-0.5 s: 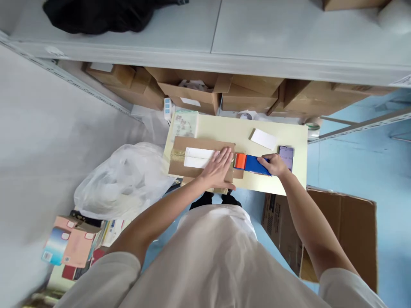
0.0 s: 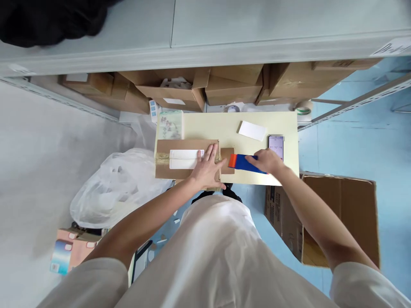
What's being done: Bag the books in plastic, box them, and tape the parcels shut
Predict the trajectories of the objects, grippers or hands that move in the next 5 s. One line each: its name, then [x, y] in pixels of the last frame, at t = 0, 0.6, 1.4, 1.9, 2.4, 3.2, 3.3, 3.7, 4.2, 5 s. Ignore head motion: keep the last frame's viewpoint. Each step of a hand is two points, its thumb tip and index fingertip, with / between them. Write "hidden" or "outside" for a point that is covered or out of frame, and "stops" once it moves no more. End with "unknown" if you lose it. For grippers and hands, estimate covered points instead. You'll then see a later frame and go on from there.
small cardboard box with white labels: [189, 161] [187, 160] [190, 163] [186, 157] [197, 162] [193, 171] [194, 169] [196, 166] [196, 178] [209, 152]
blue and orange tape dispenser: [247, 163] [253, 155] [251, 167] stops
left hand: [227, 189]/[226, 159] [222, 170]/[210, 145] [146, 162]/[165, 157] [130, 162]/[151, 147] [164, 155]/[171, 142] [150, 154]/[154, 152] [153, 151]/[152, 144] [163, 162]/[170, 157] [178, 193]/[165, 161] [188, 165]/[177, 138]
right hand: [245, 157]/[258, 165] [252, 168]/[252, 164] [213, 181]/[223, 154] [226, 168]/[230, 155] [231, 167]/[233, 156] [249, 174]/[251, 165] [248, 170]/[254, 160] [220, 177]/[217, 170] [213, 207]/[217, 196] [221, 174]/[246, 151]

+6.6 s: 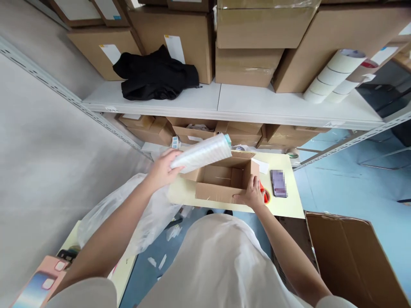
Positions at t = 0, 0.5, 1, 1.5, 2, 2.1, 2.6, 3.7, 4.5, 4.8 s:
small cardboard box with white labels: [223, 179] [224, 179] [224, 175] [221, 176] [224, 175] [225, 175] [223, 173] [215, 166] [218, 168] [221, 167]
books wrapped in a plastic bag: [202, 153] [228, 171] [227, 175] [221, 173] [221, 173] [221, 173] [221, 173] hidden hidden hidden
left hand: [183, 167]/[184, 156] [214, 170]/[216, 163] [213, 178]/[212, 166] [194, 180]/[188, 173] [202, 178]/[203, 167] [204, 174]/[203, 159] [201, 172]/[205, 162] [195, 178]/[193, 173] [207, 183]/[201, 165] [218, 187]/[215, 164]
right hand: [235, 193]/[252, 174] [238, 193]/[251, 173] [243, 188]/[252, 172] [250, 172]/[245, 158] [254, 165]/[255, 155] [257, 170]/[259, 162] [251, 197]/[241, 184] [237, 161]/[246, 145] [234, 176]/[240, 163] [237, 179]/[243, 166]

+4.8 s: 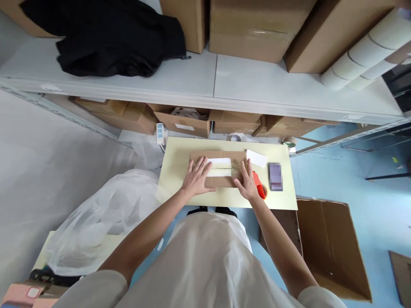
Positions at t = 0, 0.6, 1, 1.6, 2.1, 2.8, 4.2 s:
small cardboard box with white labels: [218, 169] [221, 171] [219, 173] [215, 173] [215, 173] hidden [208, 168]
blue and orange tape dispenser: [259, 186] [258, 178] [232, 162] [234, 164] [238, 164] [241, 168] [249, 169]
left hand: [215, 191]/[211, 163] [217, 191]/[210, 165] [218, 194]/[212, 166] [216, 159]/[219, 161] [188, 163]/[188, 168] unknown
right hand: [236, 180]/[243, 165] [259, 185]/[259, 186] [237, 153]/[248, 161] [240, 155]/[249, 162] [243, 157]/[256, 164] [245, 160]/[259, 167] [249, 166]/[259, 171]

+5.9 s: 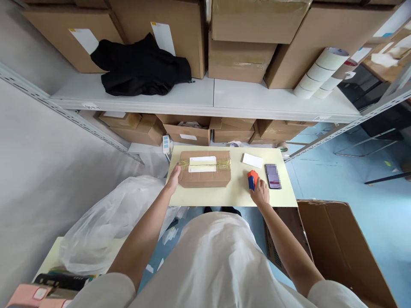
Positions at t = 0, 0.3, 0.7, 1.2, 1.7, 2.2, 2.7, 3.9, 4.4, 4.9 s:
small cardboard box with white labels: hidden [204, 169] [210, 175] [208, 166] [210, 162] [223, 158] [224, 158] [229, 168] [220, 164] [231, 159]
blue and orange tape dispenser: [253, 181] [257, 182] [257, 182] [257, 182] [256, 182] [254, 175] [259, 171] [237, 201] [239, 180] [242, 160]
right hand: [251, 190]/[255, 178] [227, 186]/[234, 165] [232, 167]/[232, 164] [228, 164]/[229, 161] [254, 194]/[257, 187] [254, 187]/[254, 189] [261, 183]/[261, 185] [235, 200]/[230, 201] [239, 180]/[232, 179] [242, 161]/[239, 161]

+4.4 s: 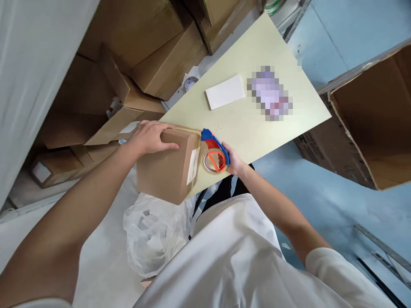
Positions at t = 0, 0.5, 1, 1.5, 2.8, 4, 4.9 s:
small cardboard box with white labels: [167, 163] [165, 153] [165, 162] [157, 163] [145, 166] [140, 156] [129, 162]
blue and orange tape dispenser: [215, 151] [199, 122] [235, 175] [211, 138] [194, 126] [193, 115] [207, 173]
left hand: [178, 147]/[175, 129] [183, 132]/[180, 111] [183, 130]/[178, 110] [168, 149]/[155, 135] [173, 146]/[151, 119] [155, 154]/[125, 141] [177, 135]/[150, 110]
right hand: [221, 142]/[210, 149] [203, 117]/[203, 114] [245, 183]/[234, 160] [220, 150]/[212, 128] [203, 133]/[190, 116] [194, 116]/[193, 109] [217, 169]/[199, 162]

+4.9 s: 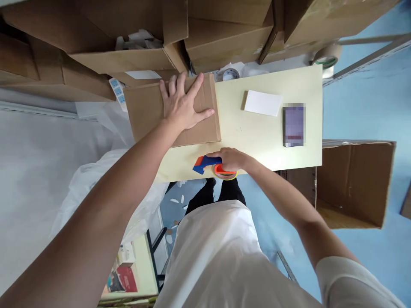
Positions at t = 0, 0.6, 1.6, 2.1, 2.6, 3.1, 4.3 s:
small cardboard box with white labels: [173, 113] [177, 118] [192, 137] [192, 132] [195, 148] [200, 143] [198, 135]
blue and orange tape dispenser: [215, 165] [287, 145] hidden hidden hidden hidden hidden
left hand: [215, 115]/[202, 75] [165, 132]/[125, 108] [171, 160]/[141, 144] [182, 167]/[176, 153] [158, 154]/[161, 156] [163, 147]/[160, 136] [253, 93]/[245, 89]
right hand: [228, 166]/[210, 151] [303, 190]/[312, 133] [271, 97]/[289, 40] [223, 153]/[230, 133] [236, 142]/[240, 140] [236, 145]/[248, 128] [261, 120]/[256, 115]

